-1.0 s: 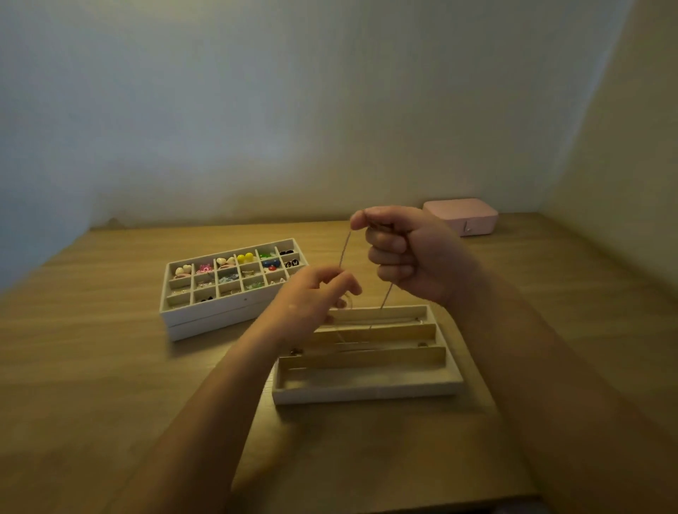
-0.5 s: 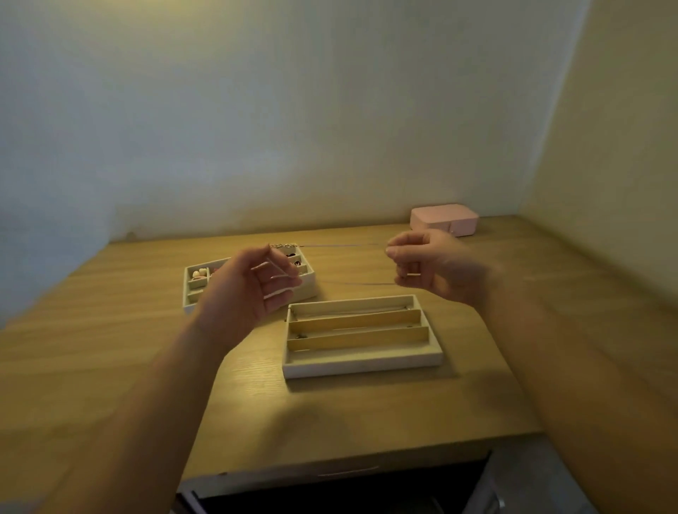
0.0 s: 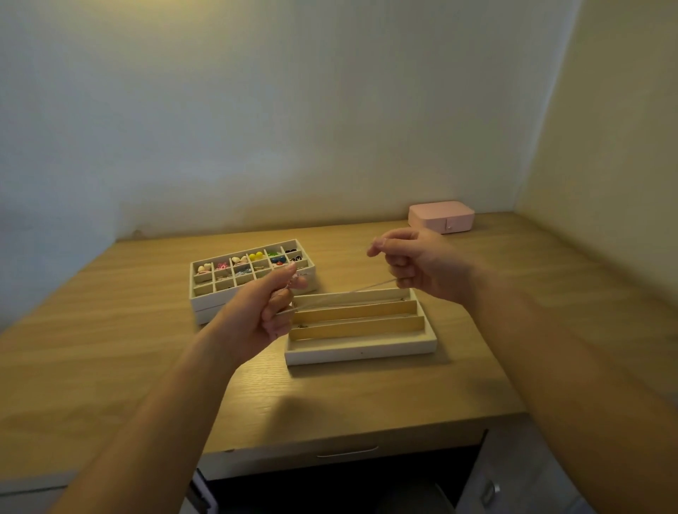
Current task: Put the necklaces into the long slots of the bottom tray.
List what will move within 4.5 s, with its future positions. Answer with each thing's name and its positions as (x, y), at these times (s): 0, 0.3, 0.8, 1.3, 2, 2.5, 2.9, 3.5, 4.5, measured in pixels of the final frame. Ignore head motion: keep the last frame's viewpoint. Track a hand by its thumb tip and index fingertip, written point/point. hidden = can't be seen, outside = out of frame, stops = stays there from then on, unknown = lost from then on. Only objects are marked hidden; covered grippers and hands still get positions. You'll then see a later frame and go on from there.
thin chain necklace: (347, 291) (341, 305) (347, 297) (353, 327) (360, 340) (362, 343) (360, 344) stops
left hand: (294, 267)/(309, 287) (279, 270)/(289, 283) (288, 295)/(292, 295) (298, 327)/(296, 327) (312, 334)/(310, 332) (304, 332)/(316, 342) (298, 333)/(308, 341) (302, 325)/(303, 319) (210, 281)/(191, 283)
right hand: (375, 243)/(367, 258) (368, 270)/(370, 274) (401, 283)/(401, 275) (413, 324)/(410, 321) (425, 321)/(414, 318) (420, 324)/(409, 342) (418, 325)/(416, 338) (415, 322)/(404, 313) (325, 262)/(332, 245)

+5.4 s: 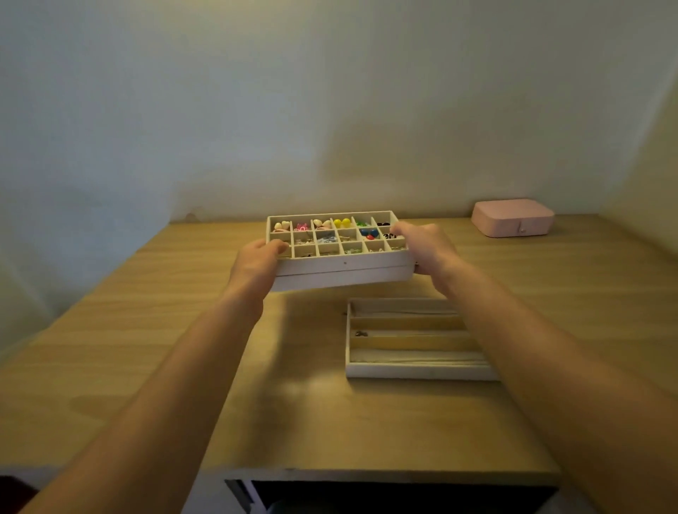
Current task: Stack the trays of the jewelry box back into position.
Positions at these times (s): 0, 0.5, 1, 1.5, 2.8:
white tray with three long slots: (420, 340) (420, 340) (420, 340) (435, 322) (435, 240)
stacked white jewelry trays with earring compartments: (339, 250) (439, 314) (433, 317) (433, 279) (433, 210)
left hand: (283, 242)/(291, 249) (377, 309)/(387, 316) (366, 318)/(372, 323) (390, 274)/(391, 285) (398, 245)/(394, 246)
right hand: (393, 224)/(395, 235) (518, 287)/(504, 298) (508, 305)/(497, 324) (505, 265)/(489, 274) (478, 234)/(472, 231)

